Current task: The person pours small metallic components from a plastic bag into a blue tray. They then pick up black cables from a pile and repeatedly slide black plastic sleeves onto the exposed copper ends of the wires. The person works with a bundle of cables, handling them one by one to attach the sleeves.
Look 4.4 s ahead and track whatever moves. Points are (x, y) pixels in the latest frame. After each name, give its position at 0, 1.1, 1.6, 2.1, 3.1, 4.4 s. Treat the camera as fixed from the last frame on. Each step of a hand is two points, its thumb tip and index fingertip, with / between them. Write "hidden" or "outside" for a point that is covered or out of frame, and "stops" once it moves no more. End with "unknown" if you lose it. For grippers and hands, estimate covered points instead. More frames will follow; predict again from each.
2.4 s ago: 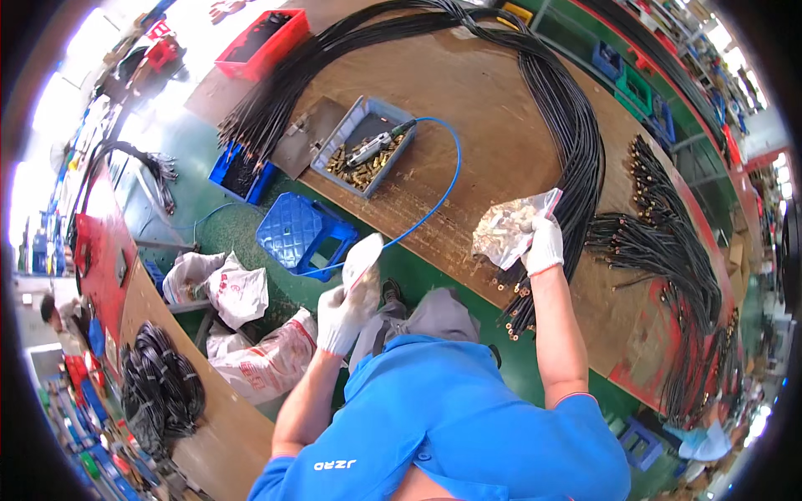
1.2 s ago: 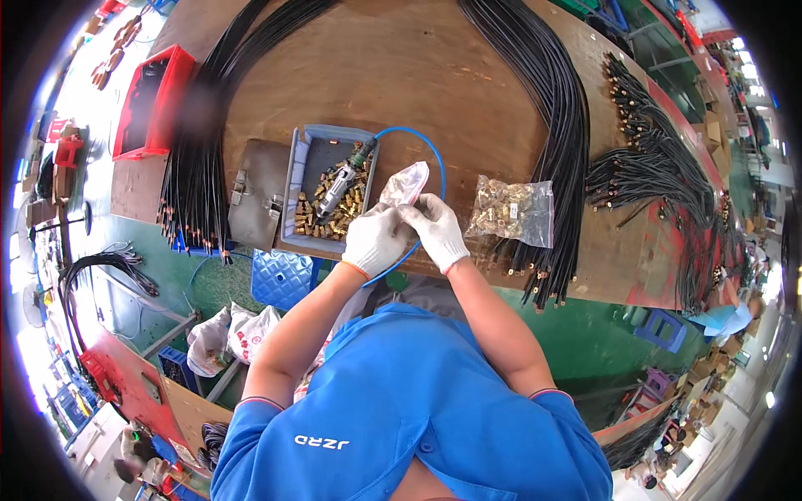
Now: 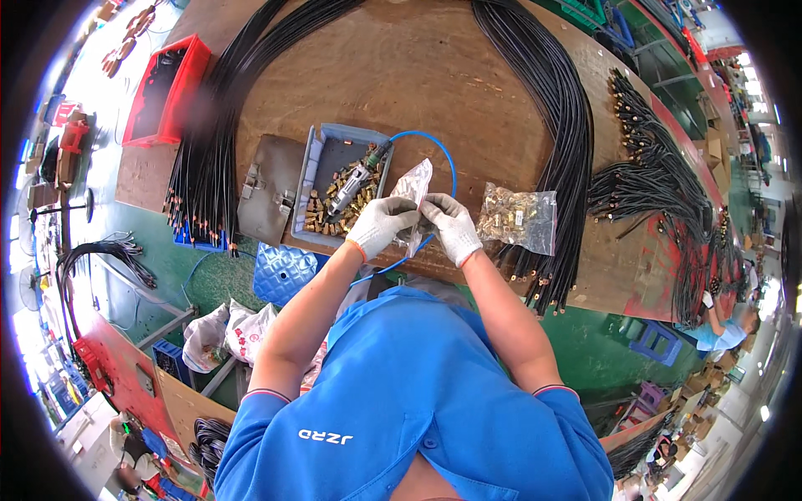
clear zip bag of brass parts: (411, 194) (408, 196) (415, 208) (408, 202) (348, 228) (343, 206)
left hand: (416, 216)/(417, 210) (418, 214)/(422, 218) (382, 196)/(379, 203) (379, 201)/(387, 212) (328, 248)/(345, 232) (323, 234)/(337, 241)
right hand: (425, 204)/(419, 201) (417, 204)/(414, 211) (451, 205)/(465, 211) (395, 244)/(410, 238) (344, 148)/(333, 157) (340, 157)/(335, 171)

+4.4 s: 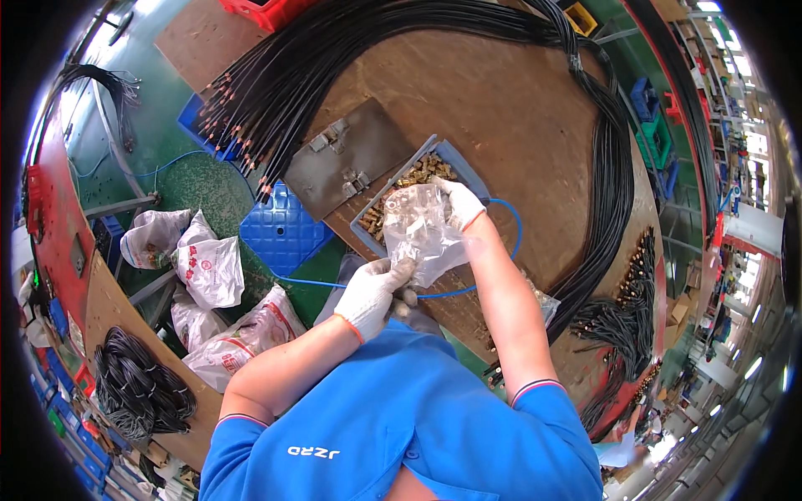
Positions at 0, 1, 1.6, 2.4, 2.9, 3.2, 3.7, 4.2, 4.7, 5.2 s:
clear zip bag of brass parts: (424, 234) (473, 279) (516, 312) (520, 387) (501, 404) (509, 374) (489, 366) (485, 353) (485, 369) (484, 367)
clear zip bag of brass parts: (543, 304) (543, 304) (543, 304) (532, 309) (513, 287) (533, 314) (499, 322) (505, 309) stops
left hand: (410, 263)/(415, 274) (455, 333)/(441, 352) (453, 309)/(447, 312) (541, 339)/(525, 324) (523, 303)/(515, 297) (518, 327)/(519, 322) (500, 341)/(499, 334) (502, 331)/(500, 321) stops
right hand: (433, 177)/(422, 186) (506, 207)/(501, 222) (566, 315)/(571, 320) (559, 398)/(562, 396) (540, 366)/(534, 364) (541, 326)/(527, 329) (510, 320)/(508, 320) (507, 307)/(503, 309) (500, 319)/(498, 310) (500, 321)/(495, 314)

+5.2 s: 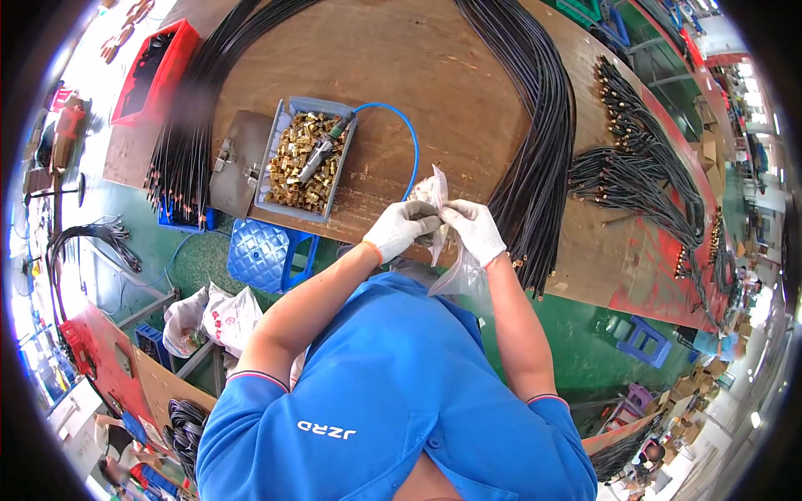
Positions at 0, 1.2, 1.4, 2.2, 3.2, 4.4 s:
clear zip bag of brass parts: (460, 277) (467, 275) (468, 276) (466, 273) (506, 244) (394, 205)
clear zip bag of brass parts: (431, 200) (431, 201) (432, 201) (429, 204) (428, 206) (321, 216)
left hand: (437, 221)/(440, 217) (439, 220)/(441, 220) (439, 220)/(441, 220) (437, 221)/(440, 231) (411, 204)/(419, 212) (328, 219)/(353, 214)
right hand: (442, 214)/(436, 212) (444, 211)/(440, 215) (445, 211)/(440, 213) (445, 214)/(447, 214) (446, 234)/(452, 231) (324, 147)/(322, 156)

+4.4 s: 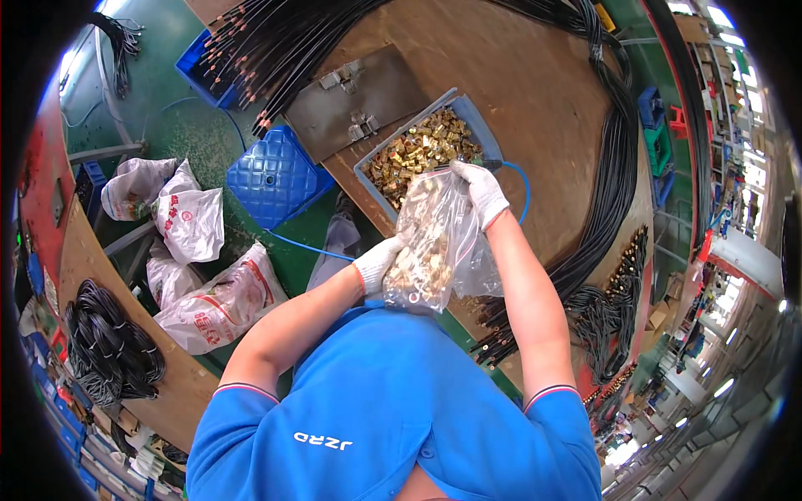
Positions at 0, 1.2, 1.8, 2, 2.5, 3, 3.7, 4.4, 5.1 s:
clear zip bag of brass parts: (477, 266) (492, 255) (477, 267) (480, 269) (487, 261) (510, 283) (319, 158) (302, 181) (301, 185)
clear zip bag of brass parts: (426, 240) (454, 198) (463, 197) (462, 202) (484, 219) (515, 266) (304, 136) (287, 165) (286, 168)
pneumatic screwdriver with blue hose: (473, 180) (473, 180) (473, 180) (473, 180) (473, 180) (473, 180) (487, 168) (466, 169) (473, 176)
left hand: (411, 232)/(433, 242) (461, 203)/(472, 214) (464, 228)/(466, 228) (463, 227)/(466, 229) (487, 265)/(482, 251) (504, 291)/(484, 229) (309, 152)/(322, 140) (290, 178)/(299, 171) (290, 182)/(298, 174)
right hand: (452, 164)/(442, 168) (462, 139)/(447, 149) (460, 139)/(442, 148) (461, 141)/(442, 150) (483, 144)/(463, 151) (586, 194)/(575, 222) (494, 174)/(499, 159) (474, 182)/(480, 163) (491, 189)/(494, 180)

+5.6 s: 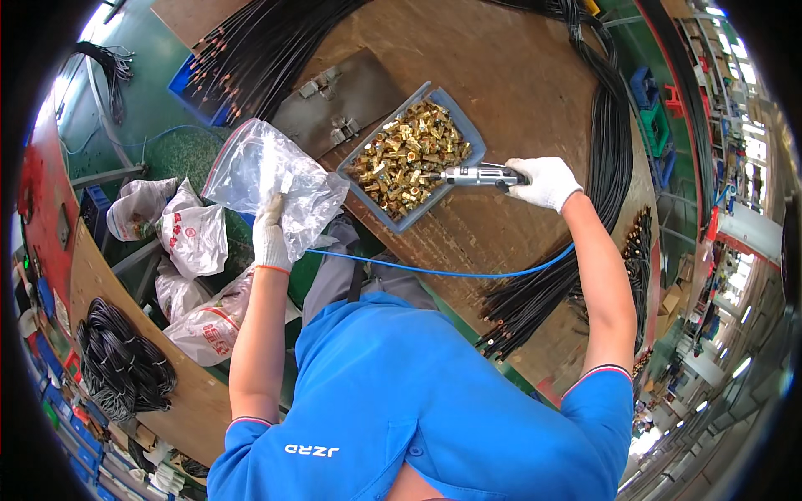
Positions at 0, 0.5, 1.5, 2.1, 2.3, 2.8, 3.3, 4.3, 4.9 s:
clear zip bag of brass parts: (288, 197) (265, 208) (323, 257) (261, 272) (225, 303) (189, 282) (153, 223) (262, 47) hidden
clear zip bag of brass parts: (272, 183) (250, 196) (321, 250) (258, 266) (224, 299) (186, 279) (151, 220) (262, 46) hidden
pneumatic screwdriver with blue hose: (482, 175) (426, 162) (435, 165) stops
left hand: (278, 192)/(284, 181) (255, 203)/(262, 193) (330, 296)/(330, 280) (291, 323)/(259, 309) (253, 316)/(214, 298) (195, 293)/(191, 282) (152, 216)/(159, 206) (257, 58)/(261, 51) (282, 33)/(284, 30)
right hand: (512, 190)/(513, 177) (465, 167)/(459, 149) (311, 295)/(315, 278) (265, 266)/(256, 277) (228, 308)/(226, 310) (188, 278)/(184, 285) (142, 226)/(148, 213) (254, 58)/(268, 47) (232, 83)/(252, 61)

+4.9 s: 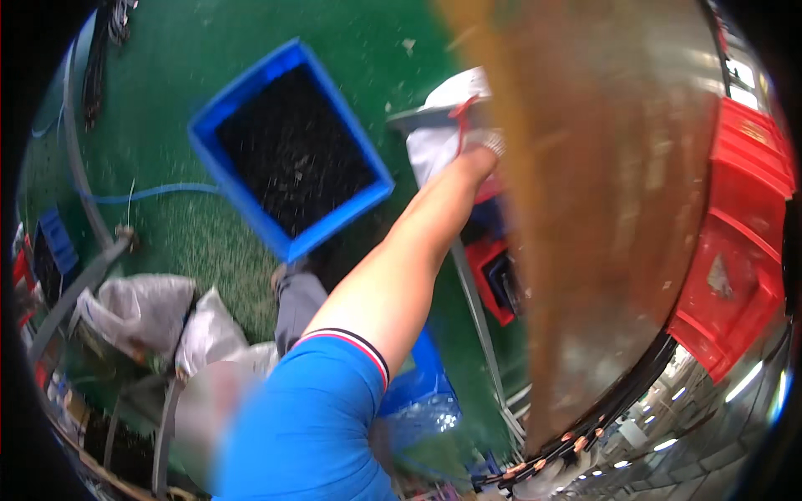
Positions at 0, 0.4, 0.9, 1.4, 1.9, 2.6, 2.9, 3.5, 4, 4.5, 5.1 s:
red bin of black sleeves: (733, 238) (733, 238) (733, 238) (733, 238) (733, 238) (733, 238) (733, 238) (733, 238) (733, 238) (751, 212) (736, 227)
bundle of black cables: (675, 329) (675, 329) (675, 329) (675, 329) (690, 315) (660, 311) (663, 309) (678, 306) (699, 298) (708, 282) (720, 304)
bundle of black cables: (644, 365) (644, 365) (644, 365) (644, 365) (651, 351) (631, 342) (625, 343) (630, 332) (636, 314) (657, 322) (657, 322)
left hand: (494, 167)/(493, 153) (463, 171)/(466, 155) (316, 353)/(323, 328) (607, 373)/(625, 329) (608, 394)/(657, 327) (586, 363)/(647, 304) (589, 364)/(644, 297) (590, 367)/(643, 303) (592, 367)/(644, 302) (582, 367)/(618, 319) (646, 349)/(652, 322)
right hand: (543, 459)/(578, 439) (537, 438)/(562, 432) (545, 446)/(561, 434) (536, 453)/(538, 444) (567, 418)/(580, 408) (599, 369)/(617, 366) (591, 375)/(617, 367) (579, 379)/(608, 370) (586, 380)/(594, 372) (688, 367)/(718, 338) (651, 432)/(687, 370)

